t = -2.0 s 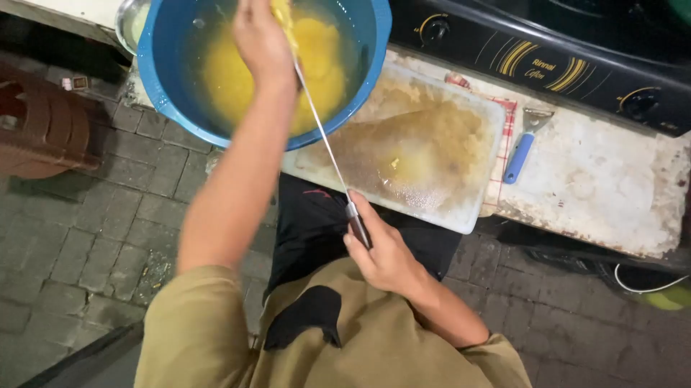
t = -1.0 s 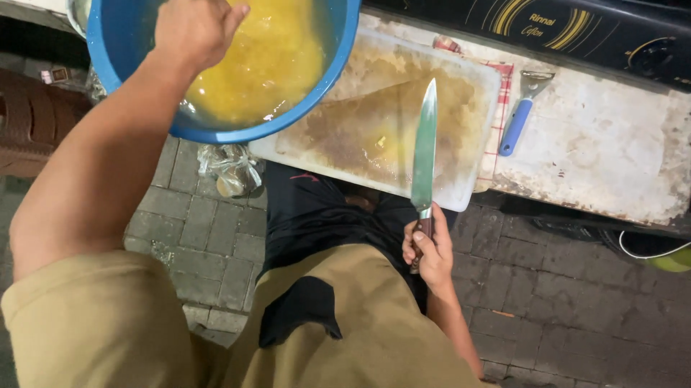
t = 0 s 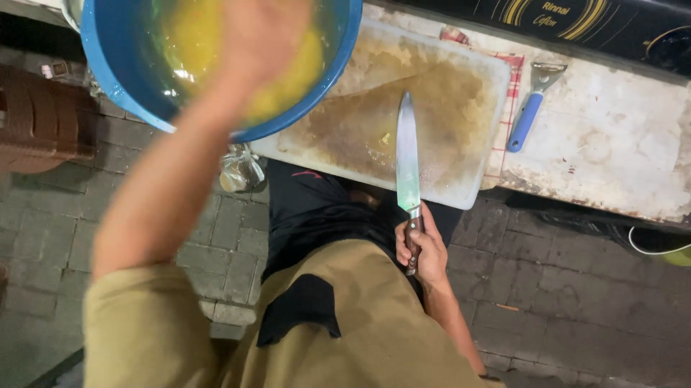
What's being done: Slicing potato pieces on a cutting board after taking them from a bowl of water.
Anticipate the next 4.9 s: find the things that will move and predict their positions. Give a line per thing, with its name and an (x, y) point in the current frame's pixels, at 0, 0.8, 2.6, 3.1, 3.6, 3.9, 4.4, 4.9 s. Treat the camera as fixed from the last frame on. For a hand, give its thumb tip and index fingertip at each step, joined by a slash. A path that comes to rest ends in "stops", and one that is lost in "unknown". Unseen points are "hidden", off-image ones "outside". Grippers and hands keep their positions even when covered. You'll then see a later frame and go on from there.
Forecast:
kitchen knife with dark handle: (408, 181) (390, 177) (446, 153) (450, 162) (443, 167) (437, 164) (436, 166) (441, 163)
yellow potato slice: hidden hidden hidden hidden outside outside (238, 3) outside
yellow potato wedge slice: hidden hidden hidden hidden (232, 25) (217, 21) stops
left hand: (336, 12)/(338, 5) (376, 164)/(385, 153) outside (263, 3)/outside (249, 16)/outside outside (236, 13)/(236, 0) outside
right hand: (411, 232)/(418, 197) (399, 226)/(401, 191) (433, 219)/(451, 183) (435, 224)/(454, 191) (431, 224)/(450, 191) (427, 221)/(444, 187) (426, 221)/(444, 187) (428, 221)/(450, 186)

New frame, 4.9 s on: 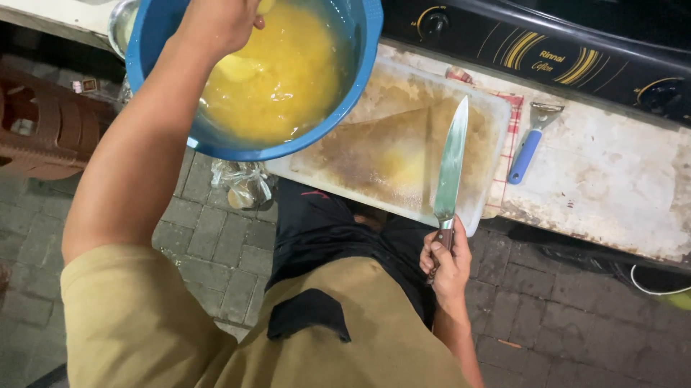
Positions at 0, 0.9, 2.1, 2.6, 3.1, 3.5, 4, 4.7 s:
kitchen knife with dark handle: (447, 190) (428, 193) (420, 157) (412, 180) (406, 157) (412, 170) (405, 173) (403, 175)
yellow potato slice: (265, 6) (409, 171) (406, 167) (405, 168) (408, 164) (403, 169) stops
left hand: (257, 14)/(252, 16) (406, 181)/(403, 181) (405, 174)/(404, 176) (407, 172)/(406, 174) (408, 167)/(409, 170) (404, 178)/(401, 179) (405, 172)/(404, 175) (400, 178)/(398, 179)
right hand: (433, 245)/(455, 212) (433, 247)/(441, 218) (426, 214)/(431, 184) (421, 234)/(425, 205) (415, 211)/(418, 181) (419, 226)/(425, 197) (411, 225)/(415, 195) (412, 227)/(416, 197)

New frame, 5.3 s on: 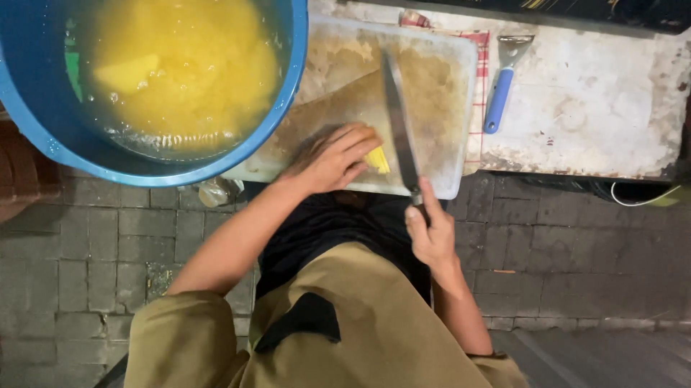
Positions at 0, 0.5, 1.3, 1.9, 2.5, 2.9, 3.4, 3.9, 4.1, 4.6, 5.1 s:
kitchen knife with dark handle: (404, 145) (407, 156) (388, 127) (385, 125) (382, 136) (376, 124) (373, 130) (367, 129) (371, 138) (365, 134) (363, 128)
left hand: (368, 159)/(378, 146) (376, 168)/(370, 152) (367, 166)/(372, 157) (366, 166)/(373, 155) (369, 164)/(376, 153) (370, 167)/(373, 152) (362, 160)/(365, 154) (364, 161)/(364, 155) (359, 159)/(359, 152) stops
right hand: (413, 209)/(421, 178) (414, 210)/(420, 175) (397, 187)/(400, 148) (397, 184)/(396, 142) (390, 194)/(393, 150) (387, 184)/(387, 139) (382, 186)/(384, 142) (376, 188)/(379, 144) (379, 194)/(381, 146) (374, 191)/(376, 144) (373, 190)/(374, 141)

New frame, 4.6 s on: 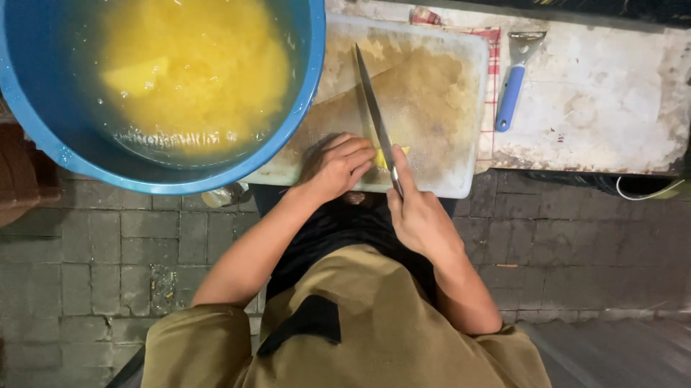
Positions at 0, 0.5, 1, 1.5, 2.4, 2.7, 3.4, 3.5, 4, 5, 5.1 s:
kitchen knife with dark handle: (383, 137) (381, 130) (373, 128) (386, 136) (401, 165) (391, 171) (368, 128) (401, 126) (441, 144) stops
yellow potato wedge slice: (134, 77) (134, 77) (134, 77) (134, 77) (134, 77) (134, 77) (139, 87) (140, 88) (144, 96) (167, 8) (159, 4)
left hand: (373, 161)/(376, 157) (371, 162)/(374, 154) (367, 159)/(367, 158) (367, 161)/(371, 159) (408, 133)/(395, 97) (399, 132)/(395, 97) outside outside (171, 76)/(149, 69) (144, 11)/(143, 19) outside/(126, 24)
right hand: (393, 194)/(395, 146) (392, 193)/(392, 144) (383, 190)/(385, 143) (397, 202)/(406, 158) (406, 204)/(408, 184) (390, 207)/(396, 184) (398, 216)/(400, 179) (419, 208)/(422, 176) (441, 201)/(448, 173) (440, 209)/(448, 183) (443, 210)/(453, 185)

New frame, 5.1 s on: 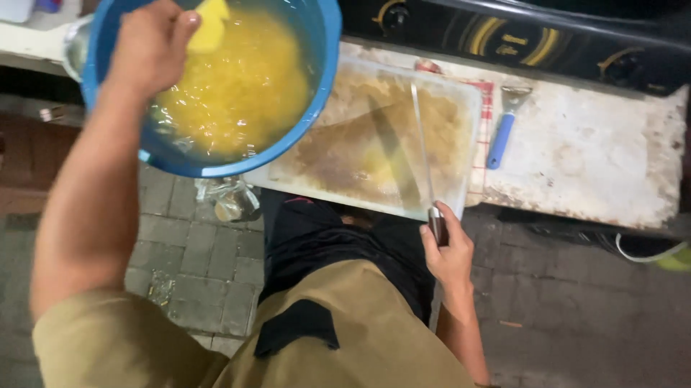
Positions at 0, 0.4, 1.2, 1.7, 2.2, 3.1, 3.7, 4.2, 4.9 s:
kitchen knife with dark handle: (426, 170) (420, 168) (405, 173) (404, 174) (433, 176) (402, 185) (396, 167) (390, 172) (392, 166)
yellow potato wedge slice: (207, 26) (197, 29) (203, 27) (191, 7) (391, 153) (389, 159) (387, 153) (380, 162) (384, 154)
left hand: (193, 16)/(180, 40) (186, 23)/(181, 47) (192, 30)/(195, 37) (175, 4)/(175, 14) (375, 144)/(379, 142) (386, 176)/(389, 168) stops
right hand: (424, 229)/(436, 206) (419, 227)/(430, 205) (411, 231)/(420, 209) (412, 232)/(419, 209) (431, 227)/(446, 204) (407, 235)/(409, 204) (402, 216)/(405, 184) stops

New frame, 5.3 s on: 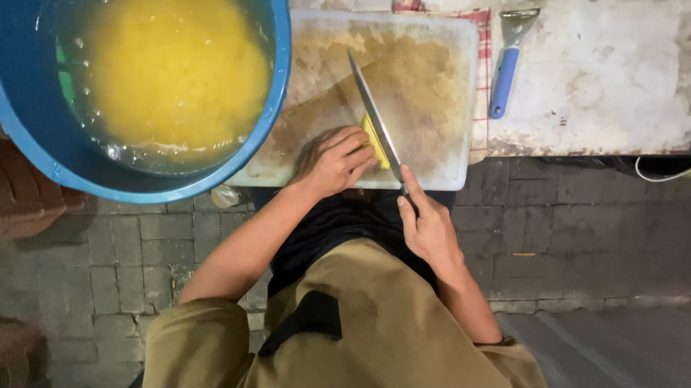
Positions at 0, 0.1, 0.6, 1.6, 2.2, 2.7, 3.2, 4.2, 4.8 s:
kitchen knife with dark handle: (385, 142) (382, 151) (370, 129) (373, 139) (370, 151) (421, 137) (438, 139) (406, 167) (397, 169)
yellow potato wedge slice: (375, 142) (376, 142) (377, 135) (379, 135) (377, 141) (374, 144) (386, 144) (383, 154) (374, 153)
left hand: (374, 161)/(374, 155) (373, 161)/(374, 154) (373, 154)/(375, 150) (369, 153)/(372, 152) (366, 155)/(366, 157) (371, 153)/(355, 147) (394, 144)/(371, 128) (383, 165)/(381, 152) (377, 165)/(370, 152)
right hand: (404, 204)/(405, 172) (402, 205)/(400, 172) (389, 190)/(387, 157) (391, 199)/(386, 165) (391, 205)/(387, 168) (432, 209)/(440, 176) (443, 205)/(455, 175) (415, 219)/(416, 183) (409, 222)/(409, 186)

